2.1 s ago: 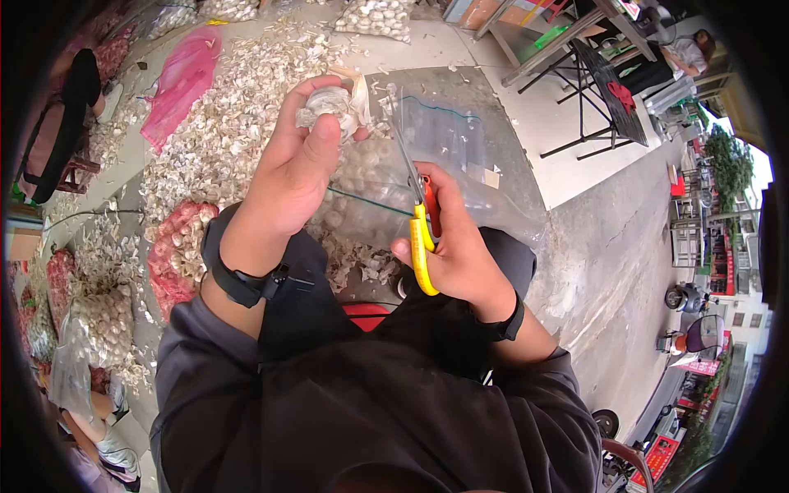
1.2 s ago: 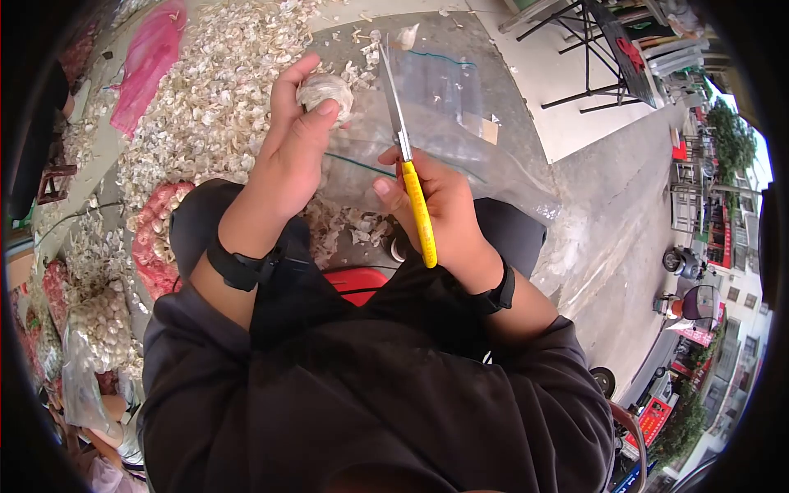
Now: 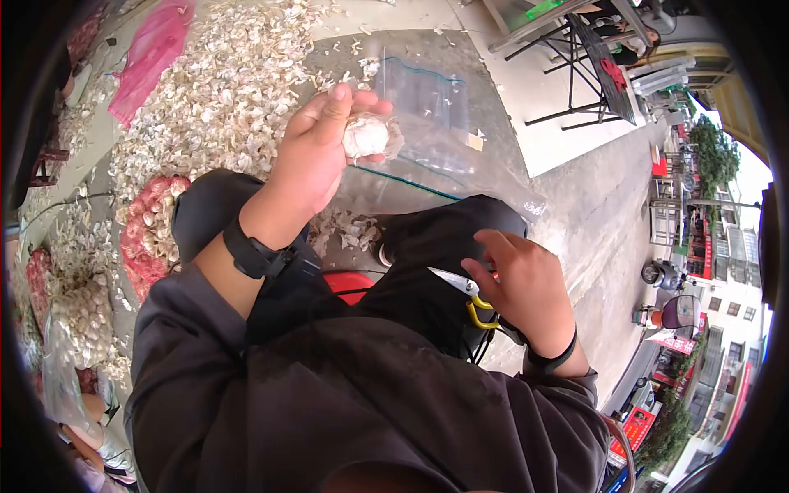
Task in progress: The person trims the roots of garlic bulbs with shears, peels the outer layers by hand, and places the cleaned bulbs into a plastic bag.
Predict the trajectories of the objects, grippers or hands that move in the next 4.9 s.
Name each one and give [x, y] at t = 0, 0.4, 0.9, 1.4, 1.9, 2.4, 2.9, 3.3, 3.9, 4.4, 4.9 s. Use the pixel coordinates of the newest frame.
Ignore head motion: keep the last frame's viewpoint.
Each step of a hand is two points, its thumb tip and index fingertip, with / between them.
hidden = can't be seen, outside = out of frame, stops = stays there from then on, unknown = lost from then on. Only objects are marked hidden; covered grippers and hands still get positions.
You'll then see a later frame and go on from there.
white garlic bulb: [366, 137] [383, 156] [402, 148] [396, 149] [396, 153] [401, 157] [394, 141] [392, 147] [392, 155] [390, 160] [393, 165]
left hand: [338, 84]/[371, 98] [369, 106]/[379, 124] [426, 175]/[426, 124] [396, 161]/[408, 127] [408, 176]/[412, 128] [416, 177]/[419, 138] [412, 169]/[412, 120] [383, 164]/[414, 122] [376, 171]/[406, 131] [373, 173]/[406, 136] [377, 179]/[408, 139]
right hand: [472, 265]/[486, 243] [383, 177]/[387, 132] [418, 152]/[421, 135] [405, 165]/[407, 134] [415, 161]/[416, 147] [425, 160]/[425, 157] [424, 150]/[423, 139] [411, 160]/[414, 141] [413, 166]/[413, 155] [409, 173]/[412, 161] [413, 170]/[419, 167]

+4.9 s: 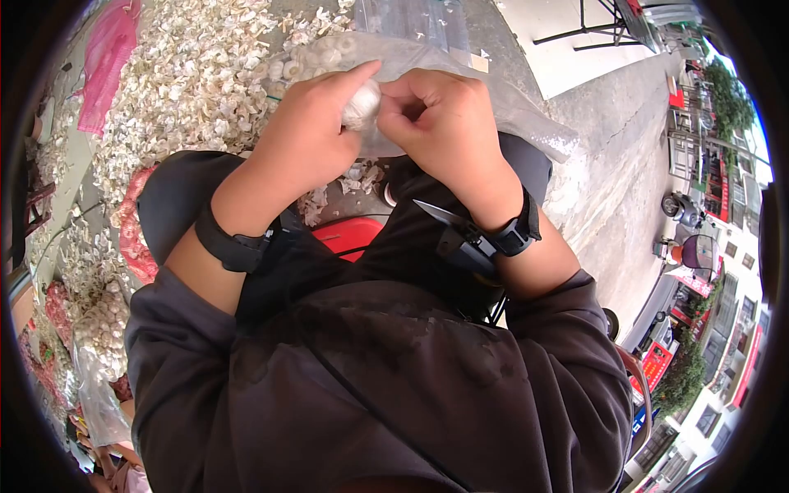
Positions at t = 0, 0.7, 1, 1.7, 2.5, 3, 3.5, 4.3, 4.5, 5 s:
white garlic bulb: [360, 105] [356, 83] [361, 81] [374, 85] [370, 73] [334, 79] [359, 67] [342, 96] [352, 80] [358, 80]
shears with yellow and orange handles: [452, 221] [452, 221] [452, 221] [452, 221] [452, 221] [452, 221] [452, 221] [497, 230] [501, 220] [463, 161]
left hand: [344, 127]/[378, 67] [374, 100]/[385, 60] [351, 56]/[373, 53] [401, 107]/[397, 51] [393, 105]/[386, 48] [366, 95]/[364, 62] [375, 91]/[368, 34] [352, 138]/[381, 33] [347, 127]/[375, 27] [371, 134]/[363, 45]
right hand: [389, 107]/[396, 102] [385, 87]/[384, 61] [360, 96]/[364, 69] [396, 51]/[372, 97] [400, 54]/[384, 61] [366, 106]/[360, 50] [510, 181]/[484, 133] [502, 275]/[519, 222] [514, 265]/[519, 213] [446, 225]/[489, 140]

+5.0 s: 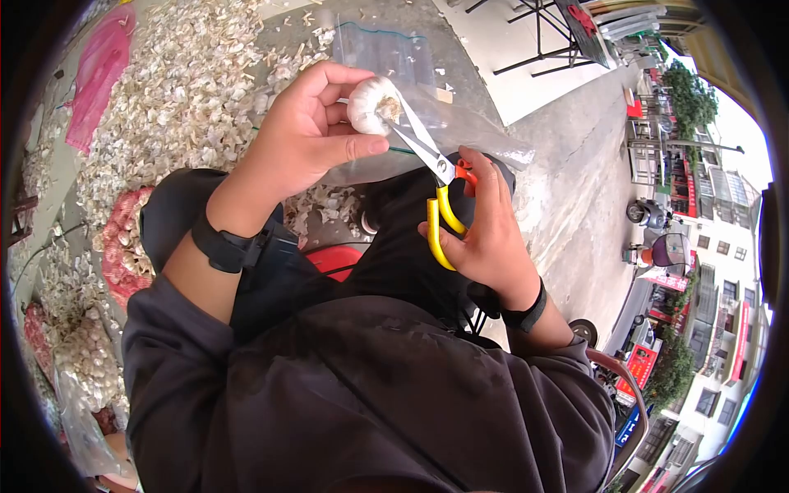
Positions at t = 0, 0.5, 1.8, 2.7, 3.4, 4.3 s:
white garlic bulb: [374, 106] [372, 116] [357, 103] [348, 100] [327, 87] [333, 112]
shears with yellow and orange handles: [444, 171] [439, 176] [430, 162] [434, 147] [413, 154] [434, 157]
left hand: [383, 146]/[376, 80] [385, 156]/[375, 97] [369, 130]/[355, 86] [367, 127]/[369, 74] [351, 104]/[349, 92] [348, 128]/[353, 110]
right hand: [435, 222]/[466, 151] [433, 214]/[444, 154] [439, 192]/[438, 157] [425, 187]/[443, 117] [409, 167]/[411, 149] [432, 172]/[427, 124]

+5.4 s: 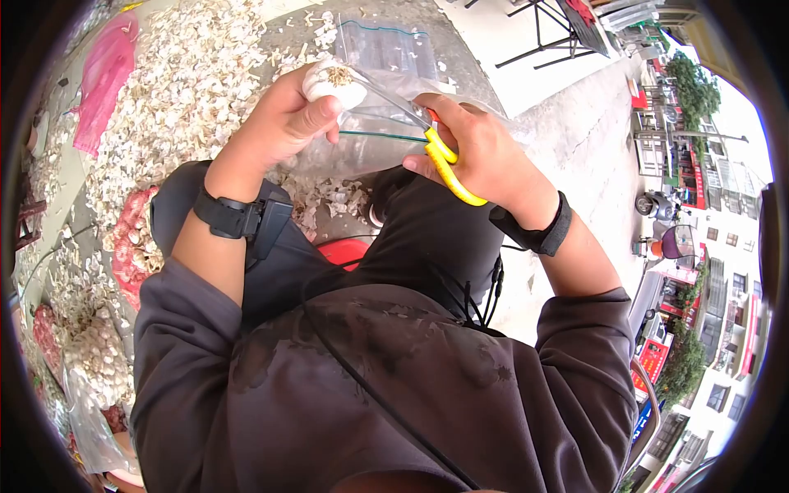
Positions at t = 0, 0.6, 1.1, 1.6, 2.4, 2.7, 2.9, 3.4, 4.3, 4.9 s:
white garlic bulb: [334, 85] [333, 82] [332, 85] [324, 71] [366, 122] [360, 103] [365, 106] [362, 138] [455, 198] [458, 177]
shears with yellow and orange handles: [428, 127] [420, 129] [414, 130] [466, 135] [289, 166] stops
clear plastic zip bag of garlic: [380, 120] [380, 120] [380, 120] [380, 120] [380, 120] [380, 120] [380, 120] [380, 120] [401, 125] [408, 129]
left hand: [334, 101]/[351, 95] [338, 92]/[348, 97] [343, 91]/[345, 101] [346, 81]/[343, 64] [375, 115]/[383, 110] [356, 88]/[369, 85] [367, 90]/[378, 87] [388, 136]/[393, 132] [362, 125]/[357, 114] [368, 144]/[367, 129]
right hand: [413, 162]/[421, 100] [414, 150]/[424, 110] [397, 154]/[407, 102] [447, 164]/[469, 114] [466, 228]/[469, 194] [360, 124]/[359, 100] [363, 126]/[365, 107] [374, 156]/[362, 142] [439, 222]/[438, 189] [528, 171]/[517, 153]

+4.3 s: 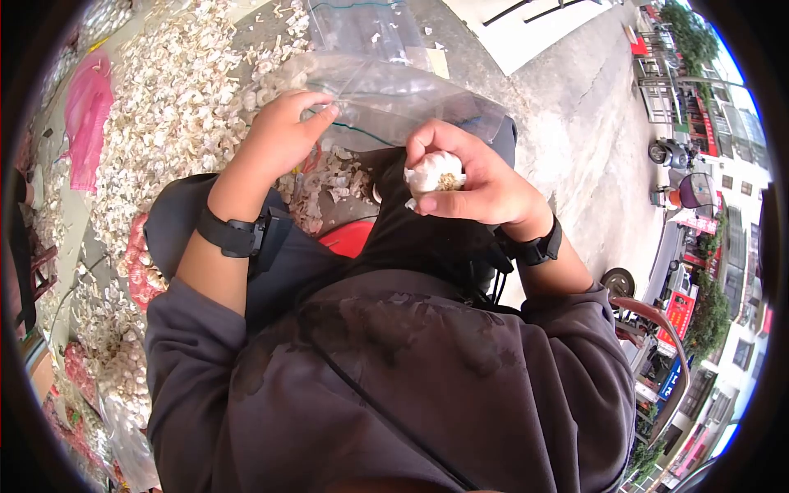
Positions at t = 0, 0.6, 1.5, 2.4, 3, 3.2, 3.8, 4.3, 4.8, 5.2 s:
white garlic bulb: [435, 175] [437, 149] [439, 120] hidden hidden hidden hidden hidden hidden hidden
shears with yellow and orange handles: [275, 162] [275, 162] [275, 162] [275, 162] [275, 162] [279, 162] [292, 161] [255, 174] [258, 178] [267, 182]
clear plastic zip bag of garlic: [376, 101] [387, 103] [332, 94] [293, 78] [265, 68] [298, 53] [324, 41] stops
red mesh sack of garlic: [142, 261] [142, 261] [142, 261] [142, 261] [142, 261] [142, 261] [142, 261] [142, 261] [169, 300] [172, 303]
left hand: [331, 109]/[327, 99] [341, 128]/[340, 112] [393, 128]/[380, 121] [86, 88]/[98, 81] [76, 110]/[94, 64] [104, 75]/[129, 40] [87, 224]/[90, 217] [214, 302]/[210, 303] [209, 323]/[214, 326] [222, 324]/[214, 318]
right hand: [421, 204]/[414, 168] [525, 129]/[510, 112] [427, 130]/[405, 123] [322, 196]/[313, 189] [308, 177]/[290, 166] [309, 173]/[297, 164] [320, 154]/[317, 148] [320, 192]/[310, 176] [312, 189]/[300, 179] [319, 191]/[307, 182]

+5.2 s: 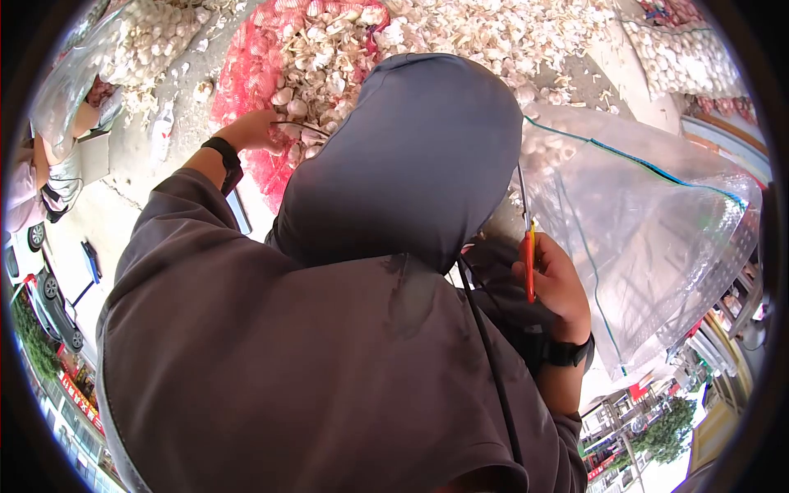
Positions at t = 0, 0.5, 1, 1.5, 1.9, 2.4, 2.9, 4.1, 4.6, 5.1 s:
shears with yellow and orange handles: [529, 229] [524, 230] [522, 230] [520, 232] [521, 230] [520, 232] [521, 235] [516, 241] stops
red mesh sack of garlic: [296, 84] [296, 85] [294, 83] [292, 86] [292, 89] [295, 89] [297, 88] [284, 97] [287, 95] [272, 107]
left hand: [276, 143]/[278, 129] [270, 98]/[272, 84] [299, 140]/[287, 128] [249, 94]/[255, 94] [258, 149]/[252, 134] [264, 95]/[280, 93] [273, 97]/[276, 80] [239, 117]/[237, 118] [227, 116]/[226, 131] [169, 168]/[165, 158]

